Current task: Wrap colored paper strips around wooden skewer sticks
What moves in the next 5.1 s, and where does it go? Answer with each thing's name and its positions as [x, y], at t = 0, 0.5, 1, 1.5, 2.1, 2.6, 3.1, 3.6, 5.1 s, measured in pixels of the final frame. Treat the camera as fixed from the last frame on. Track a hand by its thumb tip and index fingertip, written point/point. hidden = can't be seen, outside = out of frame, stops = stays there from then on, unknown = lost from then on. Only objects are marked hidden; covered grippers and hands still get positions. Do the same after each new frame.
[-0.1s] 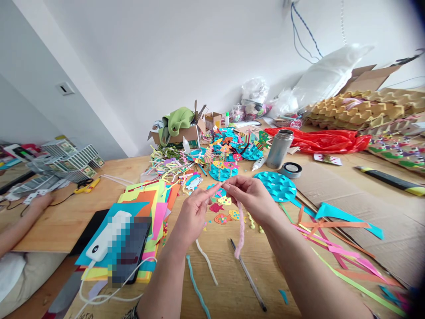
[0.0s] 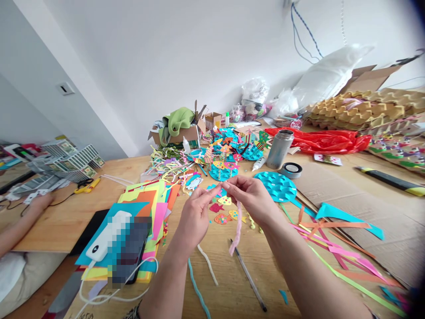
pink twisted paper strip: [239, 222] [241, 223] [240, 223] [248, 223] [247, 229] [245, 229] [245, 229] [243, 231] [227, 219]
left hand: [209, 199]/[221, 185] [208, 200]/[221, 186] [207, 201]/[222, 186] [206, 200]/[223, 187] [214, 197]/[223, 185] [213, 197]/[223, 187] [215, 197]/[221, 187] [216, 196]/[215, 193] [212, 192]/[211, 196]
right hand: [222, 185]/[224, 191] [221, 185]/[224, 191] [222, 184]/[224, 190] [224, 182]/[226, 189] [221, 187]/[222, 194] [219, 190]/[220, 195] [219, 190]/[223, 196] [217, 195]/[220, 202] [221, 190]/[218, 199]

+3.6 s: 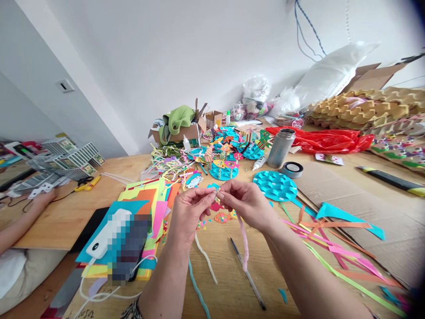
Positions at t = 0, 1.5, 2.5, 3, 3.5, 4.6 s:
pink twisted paper strip: [243, 230] [227, 218] [209, 187] [213, 179] [218, 189] [240, 234]
left hand: [216, 195]/[215, 192] [212, 191]/[211, 194] [216, 198]/[219, 201] [228, 204]/[225, 203] [231, 205]/[230, 208] [217, 191]/[212, 195]

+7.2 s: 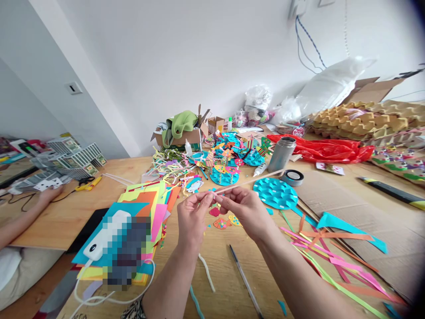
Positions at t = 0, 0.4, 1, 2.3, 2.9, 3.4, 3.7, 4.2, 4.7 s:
pink twisted paper strip: [239, 184] [241, 185] [242, 182] [247, 188] [237, 179] [244, 183] stops
left hand: [213, 194]/[214, 193] [213, 195]/[216, 203] [217, 199]/[217, 191] [217, 198]/[220, 207] [212, 199]/[218, 193] [217, 199]/[218, 199] [217, 203]/[219, 205] [217, 204]/[221, 200] [219, 205]/[222, 213]
right hand: [214, 198]/[212, 199] [214, 199]/[213, 203] [218, 193]/[219, 199] [221, 201]/[220, 203] [220, 199]/[219, 199] [219, 205]/[218, 198] [220, 208]/[218, 206] [219, 204]/[219, 205] [223, 206]/[220, 209]

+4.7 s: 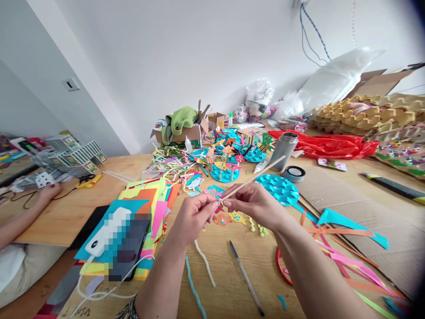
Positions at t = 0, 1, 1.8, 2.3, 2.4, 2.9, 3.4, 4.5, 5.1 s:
left hand: [219, 202]/[222, 210] [216, 198]/[221, 196] [221, 201]/[223, 205] [223, 202]/[222, 193] [220, 200]/[223, 196] [220, 198]/[223, 200] [227, 203]/[224, 200] [222, 202]/[226, 211] [217, 197]/[221, 197]

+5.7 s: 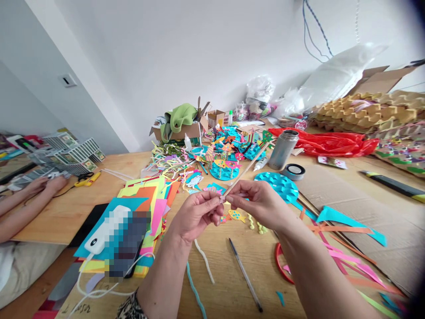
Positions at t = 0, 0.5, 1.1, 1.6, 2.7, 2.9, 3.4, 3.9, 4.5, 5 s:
pink twisted paper strip: [240, 176] [240, 178] [243, 178] [247, 178] [250, 178] [249, 177] [243, 180] [243, 178] [245, 178] [241, 179]
left hand: [224, 200]/[223, 202] [222, 196]/[223, 199] [229, 201]/[226, 198] [225, 200]/[226, 203] [230, 203]/[229, 203] [228, 203]/[224, 197] [226, 204]/[228, 206] [227, 206]/[231, 212] [223, 202]/[226, 201] [220, 203]/[224, 206]

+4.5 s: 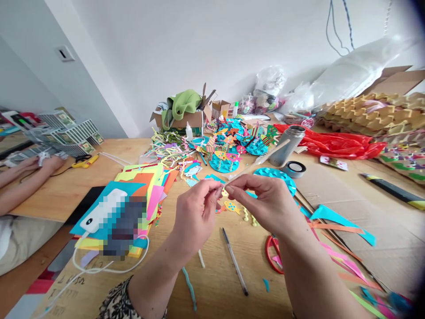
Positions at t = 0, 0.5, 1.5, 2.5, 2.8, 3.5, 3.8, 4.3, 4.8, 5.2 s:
pink twisted paper strip: [247, 169] [243, 169] [235, 164] [234, 165] [236, 166] [235, 162] [232, 161] [230, 161] [237, 162] [232, 160]
left hand: [221, 192]/[225, 191] [219, 192]/[222, 195] [219, 186]/[221, 187] [225, 188]/[219, 194] [227, 191]/[221, 196] [227, 189]/[227, 195] [228, 190]/[227, 192] [227, 187]/[219, 190] [230, 189]/[220, 195] [226, 184]/[219, 193]
right hand: [228, 188]/[225, 196] [224, 189]/[222, 196] [221, 185]/[221, 190] [225, 188]/[225, 193] [227, 189]/[227, 193] [228, 187]/[228, 190] stops

